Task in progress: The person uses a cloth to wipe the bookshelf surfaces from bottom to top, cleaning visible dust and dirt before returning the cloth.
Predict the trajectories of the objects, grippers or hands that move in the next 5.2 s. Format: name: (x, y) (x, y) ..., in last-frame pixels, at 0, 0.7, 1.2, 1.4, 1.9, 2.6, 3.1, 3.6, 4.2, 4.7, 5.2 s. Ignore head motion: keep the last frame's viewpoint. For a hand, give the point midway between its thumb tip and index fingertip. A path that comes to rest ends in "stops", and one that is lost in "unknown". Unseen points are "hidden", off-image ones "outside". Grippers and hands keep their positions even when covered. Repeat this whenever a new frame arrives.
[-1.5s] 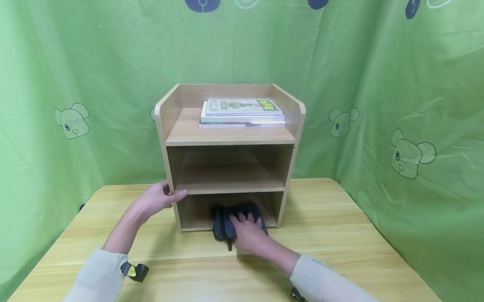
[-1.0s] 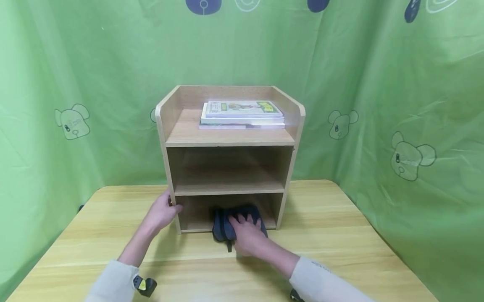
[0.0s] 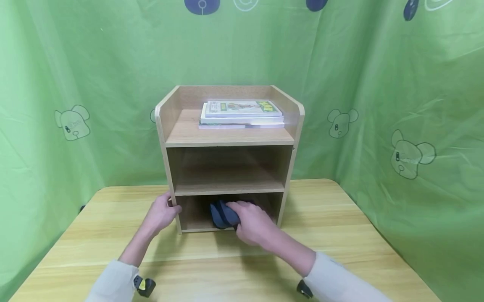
dark blue cloth: (231, 215) (239, 177) (256, 183) (257, 185) (254, 187) (201, 187) (202, 188) (228, 190) (257, 185) (228, 186) (202, 187)
right hand: (246, 213) (259, 178) (269, 183) (270, 187) (260, 190) (201, 192) (202, 197) (234, 196) (263, 189) (230, 191) (199, 195)

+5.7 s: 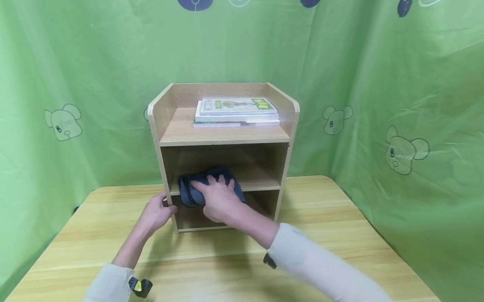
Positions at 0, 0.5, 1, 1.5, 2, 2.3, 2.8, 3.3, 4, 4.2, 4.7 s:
dark blue cloth: (210, 186) (246, 182) (251, 183) (206, 185) (184, 182) (165, 166) (163, 164) (164, 169) (180, 185) (181, 186) (170, 174)
right hand: (212, 193) (252, 186) (255, 186) (210, 190) (189, 183) (182, 169) (179, 168) (183, 174) (192, 196) (193, 197) (187, 183)

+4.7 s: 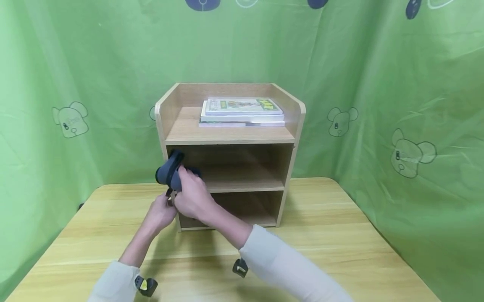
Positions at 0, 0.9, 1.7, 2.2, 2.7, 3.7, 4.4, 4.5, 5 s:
dark blue cloth: (175, 173) (170, 164) (190, 185) (174, 170) (169, 164) (209, 184) (212, 182) (212, 182) (222, 178)
right hand: (192, 182) (190, 174) (196, 196) (192, 181) (191, 173) (221, 191) (228, 186) (230, 187) (236, 184)

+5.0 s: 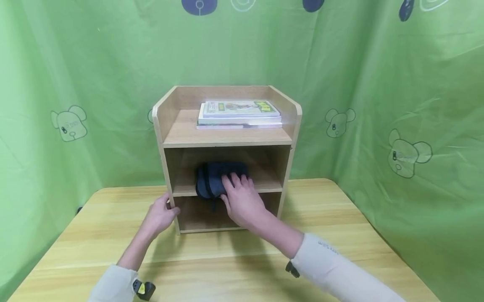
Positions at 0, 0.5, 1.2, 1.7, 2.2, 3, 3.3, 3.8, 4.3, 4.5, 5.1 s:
right hand: (235, 186) (240, 176) (238, 188) (240, 189) (247, 179) (295, 181) (301, 186) (287, 188) (288, 192) stops

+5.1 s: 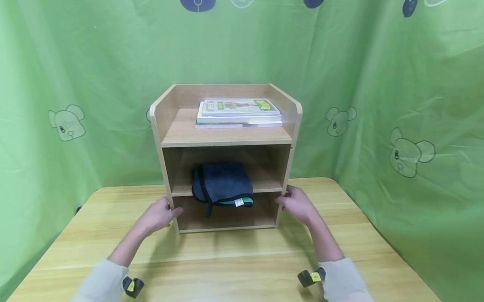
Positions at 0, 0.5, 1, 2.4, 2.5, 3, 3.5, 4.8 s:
dark blue cloth: (222, 184) (222, 184) (222, 183) (250, 184) (253, 183) (264, 178) (284, 162) (255, 183)
left hand: (192, 210) (210, 212) (258, 180) (284, 187) (288, 187) (291, 170) (301, 158) (291, 192)

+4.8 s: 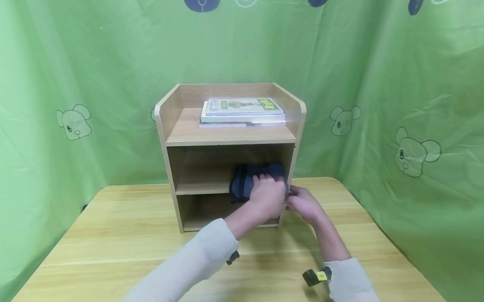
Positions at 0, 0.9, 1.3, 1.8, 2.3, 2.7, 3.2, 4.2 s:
dark blue cloth: (258, 182) (288, 162) (286, 161) (264, 177) (258, 183) (270, 176) (257, 98) (206, 136)
left hand: (294, 191) (302, 159) (300, 160) (294, 184) (288, 196) (285, 177) (268, 106) (247, 138)

